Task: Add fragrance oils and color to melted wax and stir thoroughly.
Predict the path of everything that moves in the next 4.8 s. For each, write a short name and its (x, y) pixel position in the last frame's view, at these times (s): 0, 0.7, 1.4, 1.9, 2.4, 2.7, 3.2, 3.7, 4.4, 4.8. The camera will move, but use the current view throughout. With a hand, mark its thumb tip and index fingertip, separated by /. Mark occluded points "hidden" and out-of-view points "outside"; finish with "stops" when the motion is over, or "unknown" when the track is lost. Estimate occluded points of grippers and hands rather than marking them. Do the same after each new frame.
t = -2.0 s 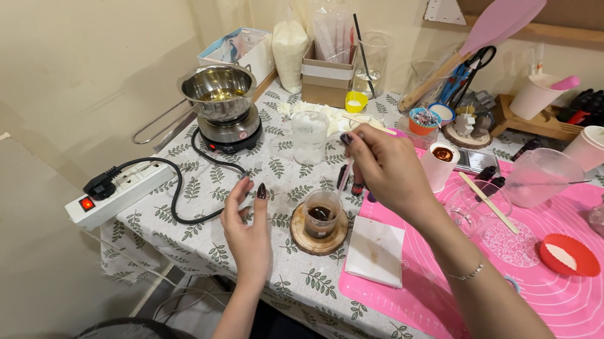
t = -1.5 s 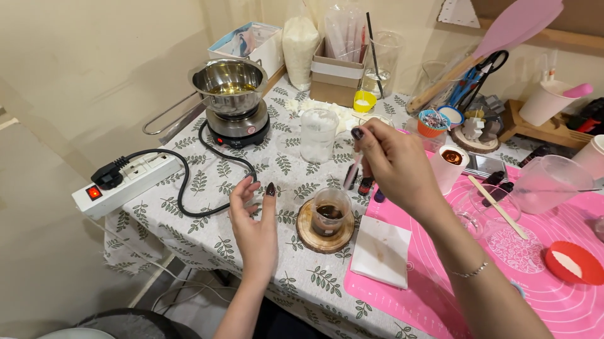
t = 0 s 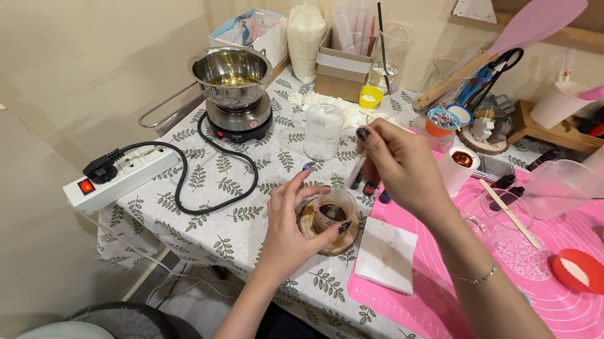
clear stirring rod with pale handle: (357, 169) (340, 176) (335, 162) (333, 153) stops
yellow-orange dye dropper bottle: hidden hidden hidden (374, 166) (374, 166) (368, 172) (388, 149) (349, 210) (361, 210) (377, 192)
black dye bottle cap: hidden hidden hidden (377, 161) (377, 161) (370, 163) (393, 134) (326, 209) (330, 211) (286, 190)
left hand: (338, 228)/(307, 170) (337, 229)/(309, 175) (339, 226)/(309, 176) (337, 228)/(308, 177) (336, 231)/(301, 174) (335, 232)/(301, 174) (314, 211)/(293, 177) (331, 217)/(327, 194) (336, 224)/(327, 199) (283, 182)/(295, 207)
right hand: (366, 131)/(365, 150) (360, 136)/(361, 151) (339, 127)/(330, 131) (391, 161)/(380, 150) (379, 172)/(371, 152) (381, 178)/(373, 169) (387, 157)/(382, 148) (367, 203)/(347, 214) (374, 217)/(357, 204) (382, 203)/(373, 185)

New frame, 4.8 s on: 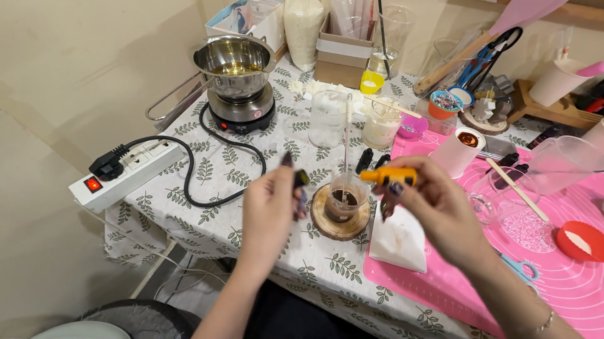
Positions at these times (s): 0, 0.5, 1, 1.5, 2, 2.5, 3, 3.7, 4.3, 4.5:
yellow-orange dye dropper bottle: (394, 176) (378, 175) (376, 176) (382, 179) (386, 172) (393, 173) (395, 173) (411, 235) (414, 140) (399, 151)
black dye bottle cap: (300, 178) (277, 182) (276, 180) (278, 180) (316, 163) (369, 169) (382, 168) (403, 230) (424, 126) (415, 140)
left hand: (294, 170)/(306, 196) (267, 176)/(279, 197) (267, 176)/(279, 196) (269, 178)/(279, 198) (316, 173)/(315, 160) (358, 168)/(357, 171) (381, 176)/(381, 148) (390, 238)/(402, 216) (277, 167)/(264, 143) (280, 170)/(263, 147)
right hand: (396, 187)/(386, 169) (378, 183)/(376, 171) (378, 185)/(374, 172) (382, 186)/(381, 176) (404, 176)/(389, 176) (397, 180)/(381, 170) (410, 174)/(385, 182) (416, 240)/(390, 251) (411, 142)/(417, 131) (405, 148)/(407, 145)

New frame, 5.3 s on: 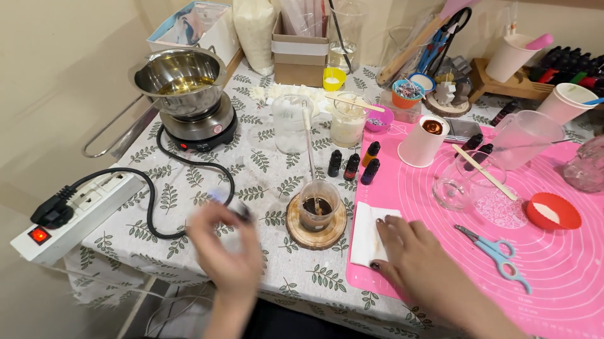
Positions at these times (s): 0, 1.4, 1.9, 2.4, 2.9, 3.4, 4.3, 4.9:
clear stirring rod with pale handle: (311, 153) (304, 166) (315, 163) (309, 178) (329, 198) (333, 198) (333, 188) (336, 186)
left hand: (261, 219)/(239, 204) (326, 234)/(284, 183) (326, 230)/(295, 187) (325, 235)/(304, 195) (326, 236)/(306, 195) stops
right hand: (377, 263)/(381, 225) (301, 148)/(308, 152) (320, 163)/(323, 159) (319, 177)/(318, 173) (343, 202)/(340, 196) (346, 200)/(343, 194) (350, 196)/(344, 190) (354, 191)/(350, 186)

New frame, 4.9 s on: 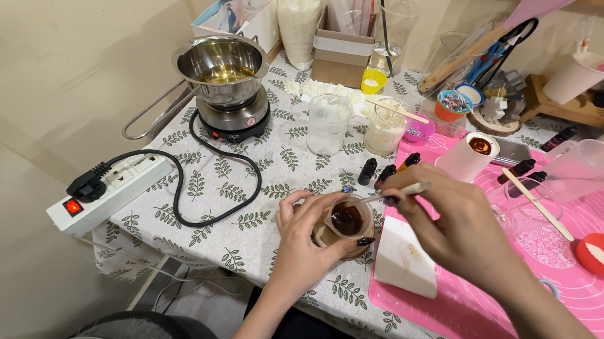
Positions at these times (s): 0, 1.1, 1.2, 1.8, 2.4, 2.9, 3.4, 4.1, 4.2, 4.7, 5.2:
clear stirring rod with pale handle: (382, 195) (374, 212) (380, 207) (381, 203) (378, 205) (375, 214) (368, 211) (380, 207) (378, 202) (376, 213) (361, 224)
right hand: (397, 202)/(393, 195) (384, 211)/(379, 202) (392, 203)/(387, 194) (388, 209)/(384, 199) (381, 213)/(376, 202) (381, 218)/(376, 208) (379, 214)/(374, 206) (386, 208)/(383, 200) (383, 207)/(380, 198) (379, 215)/(377, 206) (370, 231)/(363, 221)

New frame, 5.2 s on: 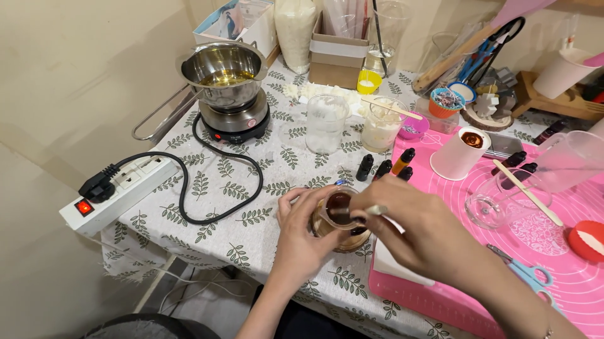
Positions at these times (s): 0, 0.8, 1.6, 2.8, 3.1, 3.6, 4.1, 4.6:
clear stirring rod with pale handle: (359, 211) (367, 188) (356, 203) (380, 192) (390, 209) (392, 241) (397, 211) (417, 232)
right hand: (367, 217)/(360, 208) (372, 196)/(367, 181) (364, 210)/(357, 202) (383, 196)/(384, 187) (396, 209)/(403, 204) (385, 246)/(394, 239) (393, 217)/(398, 208) (419, 238)/(421, 227)

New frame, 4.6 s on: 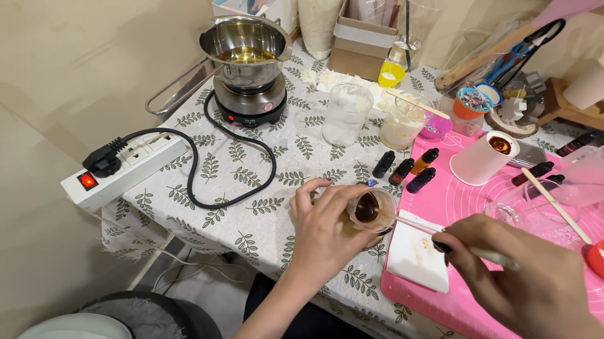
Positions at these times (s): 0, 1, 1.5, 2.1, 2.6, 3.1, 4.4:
small clear plastic cup of dark wax: (371, 211) (372, 209) (371, 209) (372, 210) (374, 203) (379, 198) (372, 202)
clear stirring rod with pale handle: (444, 238) (407, 208) (406, 194) (422, 205) (393, 166) (406, 155) (394, 148)
left hand: (378, 237)/(364, 190) (382, 231)/(366, 189) (381, 231)/(365, 190) (381, 233)/(367, 192) (375, 225)/(364, 179) (365, 232)/(364, 169) (377, 227)/(362, 182)
right hand: (445, 244)/(448, 233) (413, 206)/(414, 201) (406, 199)/(411, 193) (427, 204)/(424, 200) (396, 150)/(398, 152) (413, 136)/(410, 140) (396, 129)/(391, 140)

